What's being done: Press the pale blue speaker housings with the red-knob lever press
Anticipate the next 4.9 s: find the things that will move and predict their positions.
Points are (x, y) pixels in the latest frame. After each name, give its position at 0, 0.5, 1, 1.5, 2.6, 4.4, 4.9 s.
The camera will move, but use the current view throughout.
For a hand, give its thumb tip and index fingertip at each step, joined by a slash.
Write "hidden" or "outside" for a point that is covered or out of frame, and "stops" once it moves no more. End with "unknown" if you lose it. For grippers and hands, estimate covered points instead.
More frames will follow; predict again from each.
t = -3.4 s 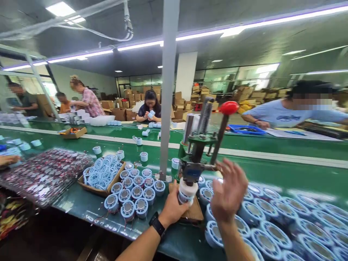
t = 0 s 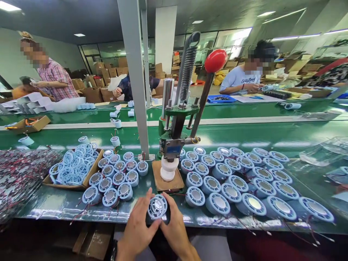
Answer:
pale blue speaker housing: (158, 209) (158, 207) (158, 207) (155, 195) (167, 172) (310, 173) hidden
pale blue slotted ring: (157, 206) (158, 203) (157, 205) (156, 193) hidden hidden hidden
left hand: (154, 217)/(152, 191) (155, 213)/(155, 188) (156, 215)/(155, 190) (158, 200)/(156, 183) (171, 178)/(165, 159) unknown
right hand: (164, 216)/(163, 196) (162, 213)/(164, 192) (162, 214)/(161, 191) (214, 100)/(219, 66) unknown

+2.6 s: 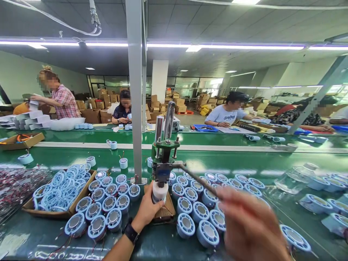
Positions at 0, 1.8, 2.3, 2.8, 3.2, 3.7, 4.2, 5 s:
pale blue speaker housing: (159, 196) (279, 200) hidden hidden hidden hidden hidden hidden
pale blue speaker housing: hidden hidden hidden hidden (170, 257) (155, 235) (146, 236) (143, 227)
pale blue slotted ring: hidden hidden hidden (140, 234) (140, 236) (142, 233) (147, 231) (143, 225)

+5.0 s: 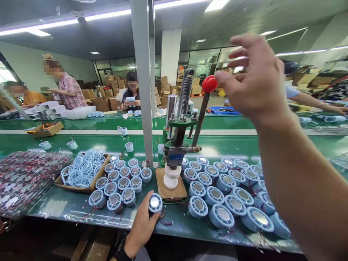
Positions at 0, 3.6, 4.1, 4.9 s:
left hand: (156, 210)/(153, 191) (151, 204)/(155, 199) unknown

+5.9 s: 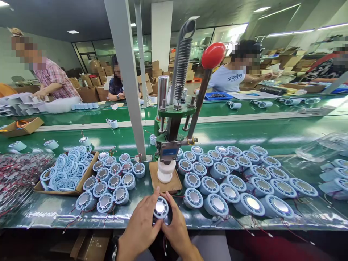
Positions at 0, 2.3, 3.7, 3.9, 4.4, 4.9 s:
pale blue speaker housing: (160, 210) (163, 177) (313, 166) (298, 165) hidden hidden
left hand: (155, 219)/(161, 190) (170, 182)/(163, 161) unknown

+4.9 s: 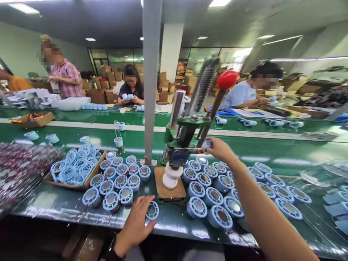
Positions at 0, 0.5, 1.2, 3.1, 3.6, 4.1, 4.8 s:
pale blue speaker housing: (207, 144) (173, 225) (172, 218) (171, 181) (172, 178) (151, 194) (148, 187)
pale blue slotted ring: (152, 210) (150, 210) (149, 201) hidden hidden (151, 192) (148, 184)
pale blue speaker housing: (126, 196) (126, 196) (126, 196) (126, 196) (126, 196) (126, 196) (138, 210)
left hand: (148, 222)/(154, 198) (148, 221)/(153, 197) (152, 207)/(148, 192) (176, 189)/(167, 165) (177, 186)/(164, 163) (144, 208)/(145, 187) (103, 195)/(111, 180)
right hand: (208, 153)/(206, 146) (188, 246)/(168, 239) (171, 226)/(173, 207) unknown

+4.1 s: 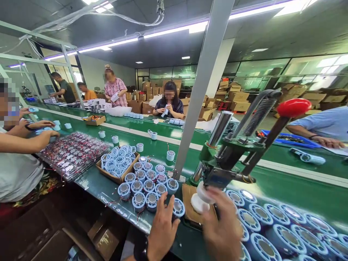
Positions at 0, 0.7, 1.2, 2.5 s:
pale blue speaker housing: (177, 209) (174, 200) stops
pale blue slotted ring: (177, 207) (175, 197) stops
pale blue speaker housing: (152, 201) (162, 218) hidden (187, 236)
left hand: (169, 219)/(173, 199) (136, 189)/(144, 179) (125, 160)/(121, 157) (182, 243)/(190, 219)
right hand: (207, 207)/(205, 192) (160, 226)/(158, 211) unknown

